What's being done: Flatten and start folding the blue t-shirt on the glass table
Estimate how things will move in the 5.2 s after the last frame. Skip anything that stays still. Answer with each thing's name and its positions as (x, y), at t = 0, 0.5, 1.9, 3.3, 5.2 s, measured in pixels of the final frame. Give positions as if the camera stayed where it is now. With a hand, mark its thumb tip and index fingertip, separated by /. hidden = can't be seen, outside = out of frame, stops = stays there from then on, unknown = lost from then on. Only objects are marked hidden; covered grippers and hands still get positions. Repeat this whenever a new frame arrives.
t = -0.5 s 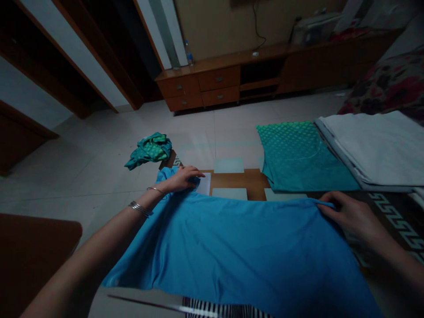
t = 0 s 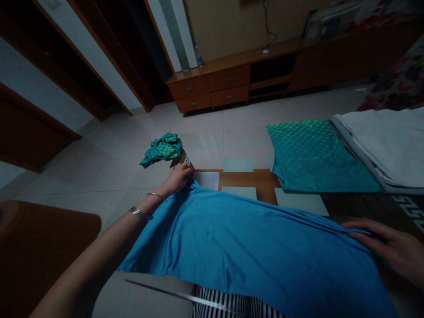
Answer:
blue t-shirt: (255, 247) (259, 251) (246, 257) outside outside
left hand: (188, 178)/(193, 177) (196, 195)/(196, 196) (177, 207)/(177, 208) (164, 284)/(169, 284) outside

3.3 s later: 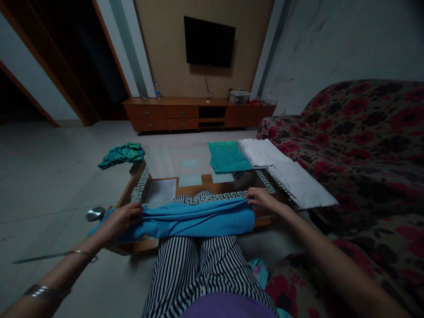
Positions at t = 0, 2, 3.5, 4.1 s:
blue t-shirt: (189, 221) (196, 202) (202, 229) (206, 206)
left hand: (142, 217)/(144, 220) (134, 211)/(134, 212) (130, 203)/(127, 198) (175, 180)/(171, 181)
right hand: (248, 202)/(246, 202) (267, 175)/(265, 174) (299, 185)/(295, 185) (259, 172)/(257, 172)

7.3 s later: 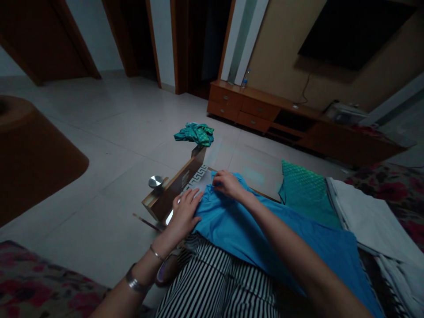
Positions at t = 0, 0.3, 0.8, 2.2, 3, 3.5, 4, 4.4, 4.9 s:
blue t-shirt: (275, 234) (272, 238) (271, 240) (257, 224) (257, 221) (245, 221) (242, 221) (244, 226) (244, 227)
left hand: (198, 215)/(203, 195) (205, 219)/(204, 216) (203, 226)/(205, 221) (225, 165)/(222, 158) (204, 214)/(201, 212) (175, 196)/(175, 195) (177, 192)/(179, 187) (223, 173)/(226, 164) (224, 173)/(224, 167)
right hand: (216, 189)/(213, 187) (240, 198)/(237, 197) (233, 203)/(225, 206) (228, 160)/(228, 157) (232, 154)/(233, 153) (222, 157)/(222, 155) (238, 166)/(235, 164) (229, 169)/(230, 168) (223, 166)/(227, 169)

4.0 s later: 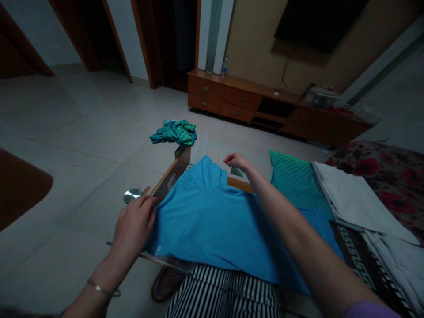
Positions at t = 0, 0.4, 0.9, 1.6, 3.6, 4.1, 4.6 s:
blue t-shirt: (235, 228) (238, 230) (238, 231) (236, 228) (249, 232) (246, 231) (239, 227)
left hand: (156, 209)/(159, 202) (210, 176)/(211, 165) (210, 175)/(211, 168) (210, 173)/(209, 164) (194, 155)/(189, 158) (189, 177)/(183, 175) (186, 178)/(184, 177)
right hand: (226, 165)/(222, 163) (216, 170)/(217, 168) (209, 168)/(214, 171) (230, 181)/(226, 177) (224, 166)/(223, 165) (202, 156)/(198, 153) (201, 157)/(198, 157)

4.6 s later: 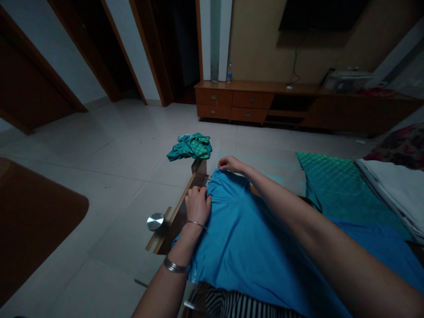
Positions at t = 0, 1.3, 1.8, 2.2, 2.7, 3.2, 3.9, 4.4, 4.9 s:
blue t-shirt: (282, 254) (280, 250) (285, 250) (297, 251) (300, 259) (305, 256) (304, 269) (280, 259) (309, 292)
left hand: (209, 197)/(207, 195) (204, 191)/(202, 191) (201, 192)/(200, 188) (204, 193)/(203, 189) (204, 229)/(193, 229) (188, 242)/(183, 242) (178, 250)/(170, 243) unknown
right hand: (221, 170)/(218, 169) (220, 164)/(219, 161) (238, 167)/(239, 172) (245, 174)/(244, 172) (373, 251)/(355, 236) outside outside outside (353, 269)/(342, 259)

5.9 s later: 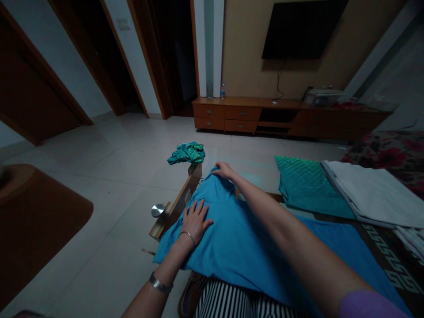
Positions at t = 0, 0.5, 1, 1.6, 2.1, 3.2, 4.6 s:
blue t-shirt: (262, 249) (266, 254) (267, 252) (267, 254) (266, 254) (271, 252) (273, 254)
left hand: (212, 219)/(209, 206) (201, 217)/(201, 207) (196, 214)/(198, 206) (194, 212)/(198, 206) (212, 234)/(212, 225) (206, 235)/(204, 233) (201, 230)/(203, 230)
right hand: (214, 173)/(215, 169) (219, 219)/(213, 213) (236, 210)/(234, 202) (233, 203)/(227, 200) (252, 221)/(245, 220) (239, 227)/(236, 221) (240, 221)/(238, 221)

